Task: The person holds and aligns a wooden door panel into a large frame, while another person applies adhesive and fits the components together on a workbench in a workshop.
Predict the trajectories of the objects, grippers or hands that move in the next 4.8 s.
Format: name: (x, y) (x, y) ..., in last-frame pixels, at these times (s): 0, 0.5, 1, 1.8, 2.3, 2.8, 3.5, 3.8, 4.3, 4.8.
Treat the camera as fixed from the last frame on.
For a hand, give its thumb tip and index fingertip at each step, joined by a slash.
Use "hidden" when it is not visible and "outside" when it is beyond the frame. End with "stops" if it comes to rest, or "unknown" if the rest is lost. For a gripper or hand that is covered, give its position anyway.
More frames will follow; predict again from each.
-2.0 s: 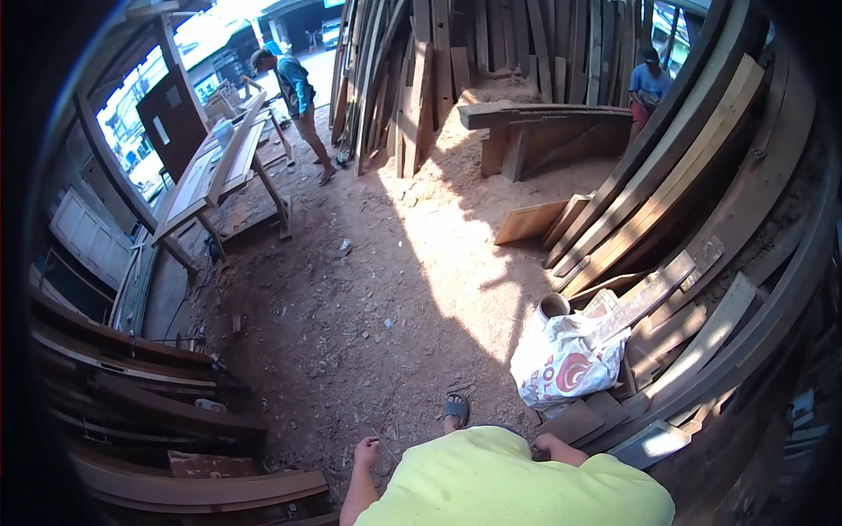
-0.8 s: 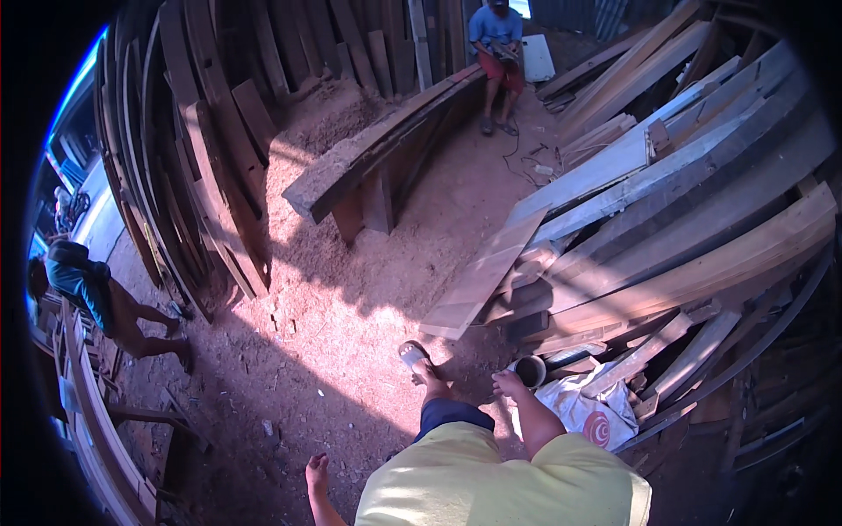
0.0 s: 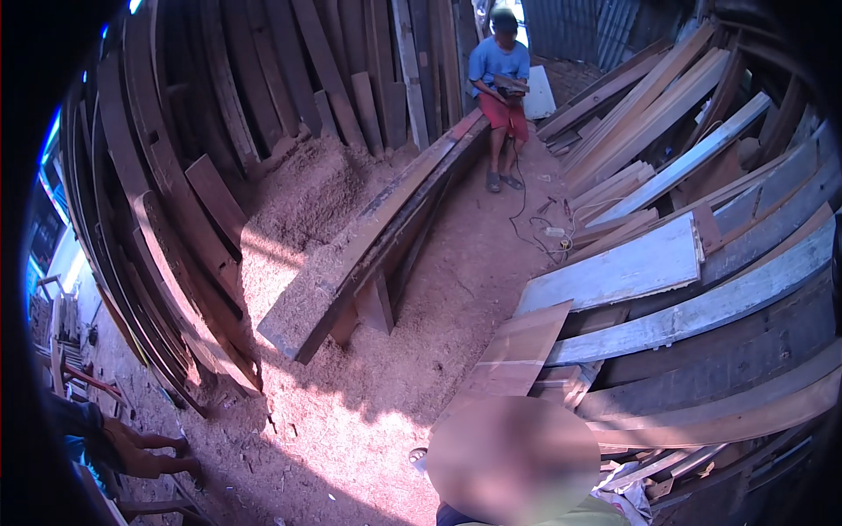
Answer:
small wooden door panel: (508, 362) (495, 370) (471, 398) outside outside (155, 467) (130, 429) (108, 417) (76, 369) (72, 332)
left hand: outside outside outside outside outside (156, 489)/(147, 489) (131, 440)/(127, 443) (107, 429)/(104, 432) (80, 388)/(77, 388) (72, 347)/(69, 345)
right hand: (490, 421)/(503, 421) (480, 413)/(491, 412) (477, 403)/(481, 397) (251, 512)/(260, 509) (170, 492)/(182, 500) (135, 441)/(145, 449) (115, 423)/(122, 426) (101, 411)/(106, 413) (75, 358)/(79, 363) (72, 313)/(75, 317)

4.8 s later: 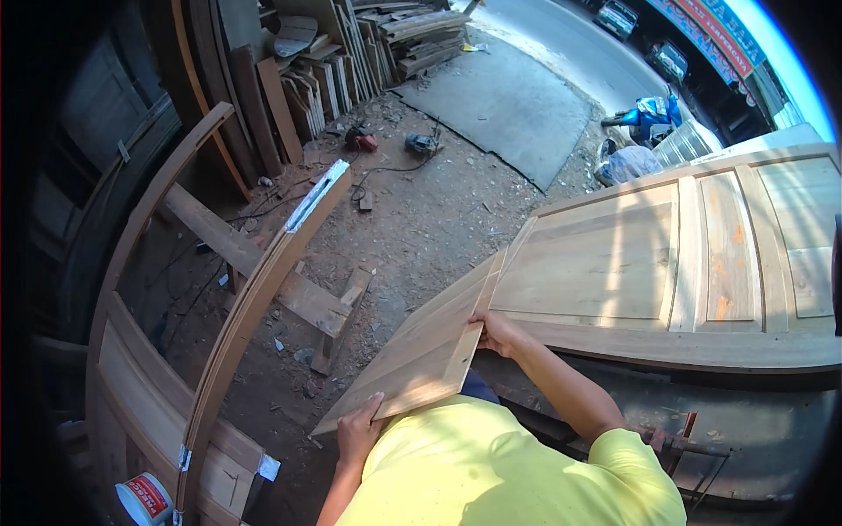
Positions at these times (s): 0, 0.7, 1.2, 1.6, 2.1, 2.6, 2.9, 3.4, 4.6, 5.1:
small wooden door panel: (421, 348) (518, 211) (540, 212) (537, 234) (533, 260) stops
left hand: (383, 417)/(381, 394) (412, 302)/(390, 284) (382, 342)/(362, 340) (391, 314)/(371, 314) (409, 316)/(403, 322) (379, 297)/(379, 305) (432, 294)/(437, 304) (418, 241)/(425, 253) (398, 232)/(403, 242) (397, 226)/(402, 237)
right hand: (473, 314)/(464, 323) (543, 214)/(538, 218) (555, 222)/(552, 228) (540, 264)/(540, 268) (496, 205)/(494, 205) (460, 7)/(451, 9) outside/(392, 11) (256, 155)/(257, 169) (322, 179)/(323, 182) (319, 175)/(323, 174)

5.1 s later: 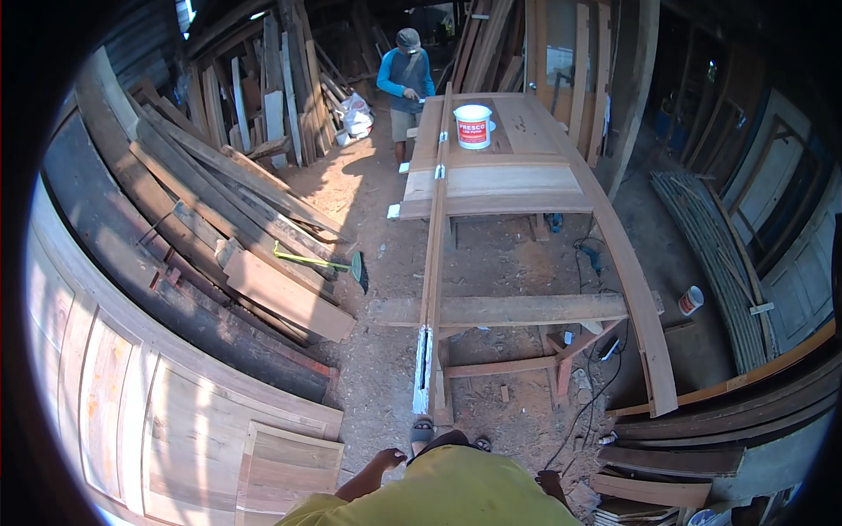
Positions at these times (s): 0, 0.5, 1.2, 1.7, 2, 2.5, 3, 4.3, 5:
left hand: (412, 457)/(407, 453) (397, 461)/(390, 457) (322, 435)/(318, 431) (310, 411)/(311, 413) (316, 370)/(317, 375) (377, 226)/(391, 240) (380, 218)/(397, 237) (342, 301)/(342, 303) (340, 295)/(340, 298)
right hand: (536, 472)/(533, 475) (530, 464)/(529, 468) (466, 464)/(471, 467) (382, 335)/(387, 332) (387, 297)/(397, 288) (385, 304)/(401, 291) (386, 305)/(403, 294) (382, 303)/(399, 293) (376, 291)/(393, 286)

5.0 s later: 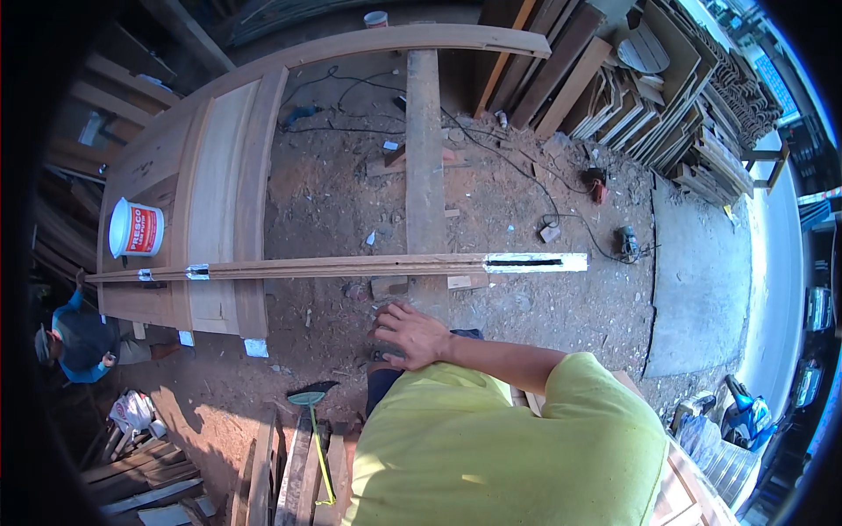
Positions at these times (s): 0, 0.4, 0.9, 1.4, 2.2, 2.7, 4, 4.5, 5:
left hand: (364, 412)/(365, 412) (370, 423)/(371, 422) (455, 442)/(455, 437) (516, 404)/(514, 403) (529, 317)/(520, 322) (546, 280)/(538, 285) (447, 194)/(438, 200) (407, 173)/(399, 179) (412, 172)/(387, 187)
right hand: (389, 360)/(377, 335) (388, 363)/(374, 339) (445, 356)/(431, 346) (574, 261)/(572, 255) (614, 208)/(614, 207) (577, 174)/(572, 171) (445, 48)/(442, 43) (417, 29)/(412, 25) (414, 50)/(409, 41)

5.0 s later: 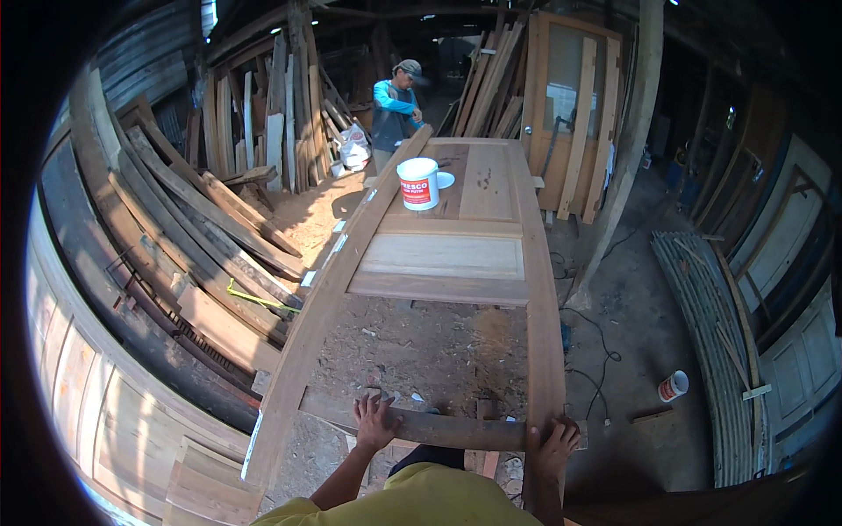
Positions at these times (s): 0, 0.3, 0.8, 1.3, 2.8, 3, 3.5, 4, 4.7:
left hand: (402, 420)/(391, 397) (404, 424)/(389, 393) (404, 427)/(387, 392) (402, 428)/(388, 394) (417, 426)/(406, 390) (416, 428)/(406, 394) (416, 429)/(406, 396) (415, 425)/(404, 395) (410, 430)/(400, 400)
right hand: (534, 430)/(552, 424) (533, 431)/(551, 426) (534, 435)/(551, 429) (546, 443)/(561, 440) (539, 409)/(561, 401) (535, 405)/(553, 399) (538, 404)/(554, 399) (541, 406)/(568, 405) (533, 439)/(550, 433)

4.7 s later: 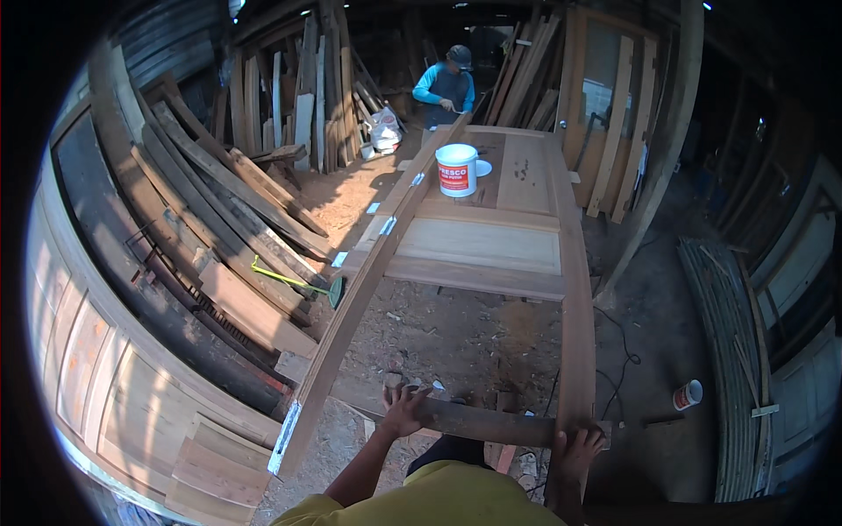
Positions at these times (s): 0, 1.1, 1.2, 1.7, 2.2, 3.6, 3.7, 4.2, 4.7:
left hand: (437, 420)/(430, 388) (420, 413)/(417, 378) (418, 414)/(416, 377) (416, 414)/(417, 378) (415, 419)/(417, 381) (390, 385)/(389, 369) (389, 385)/(389, 370) (386, 386)/(387, 375) (384, 386)/(384, 378)
right hand: (561, 436)/(577, 431) (561, 451)/(576, 448) (572, 452)/(587, 450) (559, 465)/(579, 460) (556, 466)/(586, 450) (614, 413)/(617, 420) stops

